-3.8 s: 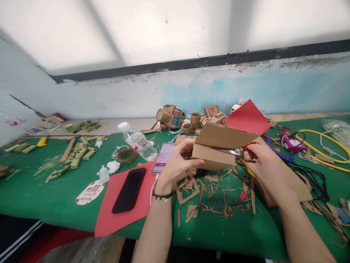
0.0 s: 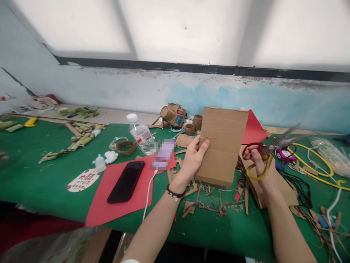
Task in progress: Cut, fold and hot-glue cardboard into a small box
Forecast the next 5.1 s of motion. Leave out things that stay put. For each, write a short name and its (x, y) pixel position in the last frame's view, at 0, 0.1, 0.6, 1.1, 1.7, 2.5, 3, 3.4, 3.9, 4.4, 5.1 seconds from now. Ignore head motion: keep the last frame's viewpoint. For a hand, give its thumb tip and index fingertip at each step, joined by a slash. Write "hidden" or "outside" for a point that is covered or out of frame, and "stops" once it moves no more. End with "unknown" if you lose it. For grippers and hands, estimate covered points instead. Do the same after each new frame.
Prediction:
folded cardboard piece: (221, 146) (214, 141) (224, 142) (237, 136) (226, 151) (218, 144) (221, 143) (223, 144) (223, 144) (227, 147) (227, 146)
red and yellow scissors: (268, 150) (260, 149) (253, 155) (269, 151) (254, 152) (247, 157) (246, 156) (246, 157) (247, 157) (245, 158) (240, 159)
left hand: (210, 140)/(211, 138) (203, 136)/(202, 135) (211, 141)/(210, 140) (208, 141)/(211, 130) (221, 149)/(219, 143) (209, 148)/(202, 137) (211, 149)/(204, 137) (211, 151)/(205, 137) (210, 151)/(204, 137) (213, 153)/(208, 138) (212, 154)/(210, 143)
right hand: (251, 149)/(248, 150) (246, 150)/(249, 148) (237, 156)/(239, 150) (249, 149)/(254, 146) (243, 159)/(250, 153) (254, 161)/(251, 155) (255, 161)/(251, 154) (255, 161)/(250, 155) (255, 156)/(253, 157) (251, 156)/(249, 156) (246, 161)/(245, 155)

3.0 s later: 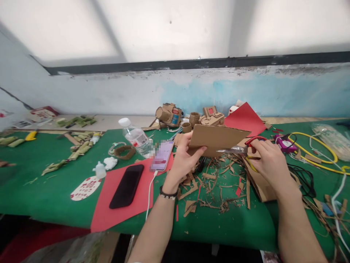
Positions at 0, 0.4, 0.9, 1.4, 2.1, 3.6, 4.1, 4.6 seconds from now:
folded cardboard piece: (217, 140) (219, 140) (219, 141) (223, 143) (223, 142) (220, 160) (207, 145) (211, 144)
red and yellow scissors: (244, 150) (244, 151) (245, 152) (243, 153) (239, 153) (242, 150) (245, 144) (236, 156)
left hand: (206, 147)/(199, 135) (207, 149)/(200, 135) (206, 149)/(199, 135) (209, 151)/(203, 135) (209, 152)/(206, 141) (213, 159)/(211, 138) (201, 141)/(199, 138) (205, 149)/(199, 143)
right hand: (254, 154)/(249, 148) (254, 154)/(248, 149) (253, 150)/(251, 151) (249, 150)/(247, 150) (245, 155)/(243, 149) (243, 157)/(237, 154) (251, 150)/(251, 150) (241, 154)/(242, 151)

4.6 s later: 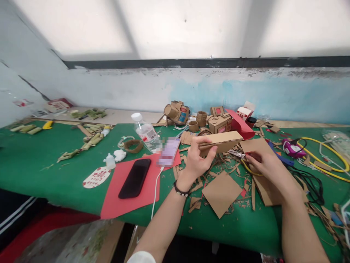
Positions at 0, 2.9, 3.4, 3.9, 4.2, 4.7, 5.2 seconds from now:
folded cardboard piece: (221, 143) (240, 145) (233, 147) (235, 151) (236, 153) (237, 151) (234, 148)
red and yellow scissors: (243, 157) (250, 161) stops
blue hot glue gun: (280, 156) (280, 156) (280, 156) (278, 154) (284, 149) (336, 155) (290, 148)
left hand: (215, 148)/(209, 142) (232, 147)/(226, 132) (220, 140)/(218, 147) (225, 145)/(224, 144) (232, 154)/(228, 141) (233, 155)/(229, 144) (231, 153)/(228, 146)
right hand: (248, 155)/(249, 152) (263, 143)/(256, 138) (256, 145)/(253, 135) (286, 162)/(281, 153) (293, 156)/(292, 151) (311, 149)/(321, 142) (272, 148)/(267, 145)

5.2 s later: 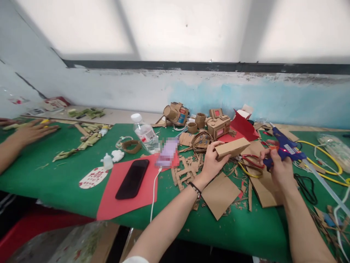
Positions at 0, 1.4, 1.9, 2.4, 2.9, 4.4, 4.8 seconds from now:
blue hot glue gun: (285, 150) (254, 165) (250, 166) stops
left hand: (229, 154)/(226, 147) (222, 152)/(224, 143) stops
right hand: (269, 150)/(264, 147) (241, 168)/(241, 172) (235, 169)/(242, 180) (234, 170)/(242, 178) (234, 169)/(244, 181) (233, 169)/(242, 178) (234, 167)/(245, 177)

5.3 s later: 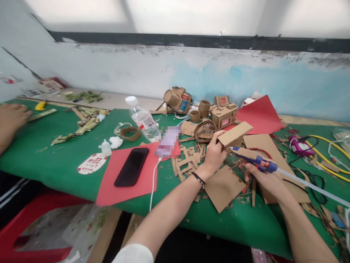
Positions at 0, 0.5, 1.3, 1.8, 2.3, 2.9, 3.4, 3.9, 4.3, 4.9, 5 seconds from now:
blue hot glue gun: (256, 161) (262, 160) (262, 160) (262, 159) (262, 159) (264, 158) stops

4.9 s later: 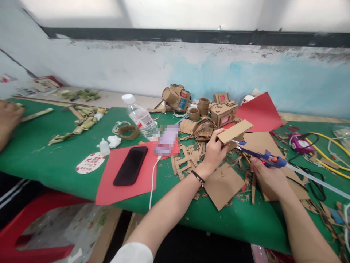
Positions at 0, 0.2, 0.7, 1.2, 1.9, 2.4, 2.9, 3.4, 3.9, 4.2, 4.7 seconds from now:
blue hot glue gun: (265, 156) (265, 156) (267, 155) (268, 155) (269, 154) (269, 154) (269, 154) (272, 152) stops

